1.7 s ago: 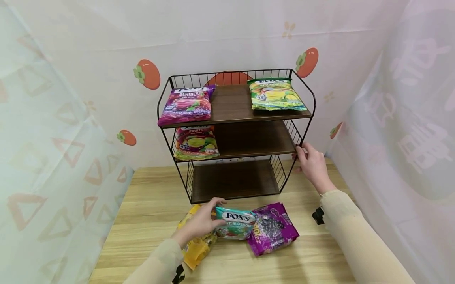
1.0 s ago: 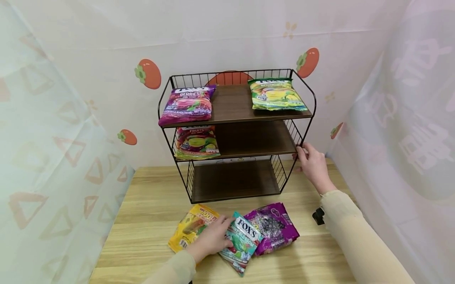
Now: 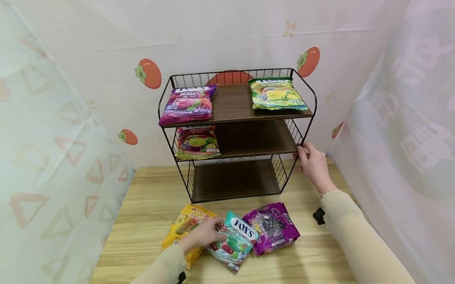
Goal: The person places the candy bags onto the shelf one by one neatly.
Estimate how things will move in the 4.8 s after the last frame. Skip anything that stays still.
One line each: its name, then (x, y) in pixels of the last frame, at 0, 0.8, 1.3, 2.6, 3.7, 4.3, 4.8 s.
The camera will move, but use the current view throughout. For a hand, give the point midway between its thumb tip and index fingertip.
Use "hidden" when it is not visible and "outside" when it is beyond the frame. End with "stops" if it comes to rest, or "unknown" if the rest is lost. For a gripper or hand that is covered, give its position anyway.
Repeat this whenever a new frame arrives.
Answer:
teal Fox's mint candy bag: (233, 241) (235, 223) (238, 215) (248, 189) (257, 169) (261, 163) (262, 160)
left hand: (223, 236) (222, 218) (224, 209) (230, 183) (241, 163) (243, 157) (243, 152)

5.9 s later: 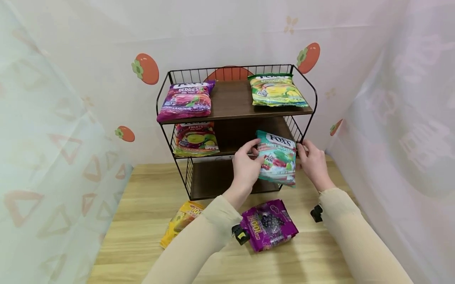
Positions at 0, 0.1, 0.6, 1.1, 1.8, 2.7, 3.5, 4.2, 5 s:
teal Fox's mint candy bag: (276, 158) (278, 158) (266, 144) (267, 141) (268, 138) stops
yellow mango candy bag: (182, 224) (182, 224) (182, 224) (182, 224) (182, 224) (182, 224) (182, 224) (193, 232) (192, 232)
left hand: (260, 149) (261, 148) (249, 141) (259, 142) (260, 144) (258, 146) (231, 199) (184, 217) (179, 220)

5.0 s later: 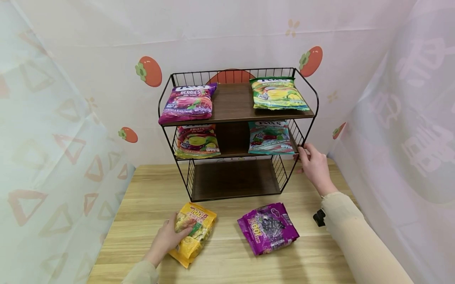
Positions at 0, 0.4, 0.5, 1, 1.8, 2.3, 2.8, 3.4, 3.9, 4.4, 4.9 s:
left hand: (180, 221) (182, 223) (183, 223) (193, 226) (172, 225) (166, 241) (174, 258) (175, 243) (179, 240) (179, 230) (183, 226)

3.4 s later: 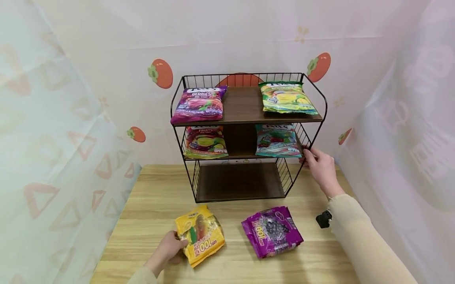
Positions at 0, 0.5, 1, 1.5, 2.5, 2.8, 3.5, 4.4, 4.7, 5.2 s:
yellow mango candy bag: (200, 235) (202, 235) (204, 232) (207, 233) (212, 222) (215, 213) (217, 202) (216, 196) stops
left hand: (180, 242) (184, 239) (185, 230) (188, 225) (194, 215) (197, 207) (198, 197) stops

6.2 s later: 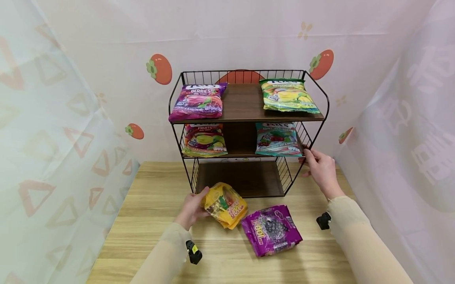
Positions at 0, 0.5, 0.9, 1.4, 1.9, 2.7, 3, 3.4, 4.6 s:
yellow mango candy bag: (225, 205) (226, 211) (221, 202) (224, 186) (219, 194) (212, 204) (211, 209) stops
left hand: (201, 193) (209, 203) (209, 193) (213, 186) (203, 194) (201, 211) (203, 224) (197, 217) (199, 208)

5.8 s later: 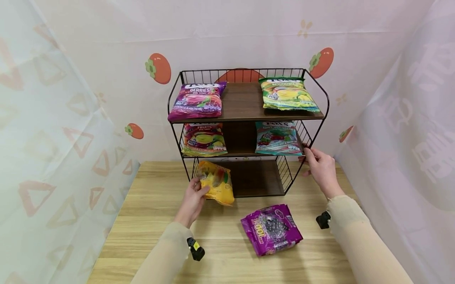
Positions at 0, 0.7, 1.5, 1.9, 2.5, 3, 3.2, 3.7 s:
left hand: (202, 182) (200, 178) (195, 194) (196, 195) (184, 179) (180, 155) stops
right hand: (301, 148) (301, 148) (301, 148) (301, 148) (302, 148) (305, 153) (303, 163) (290, 194)

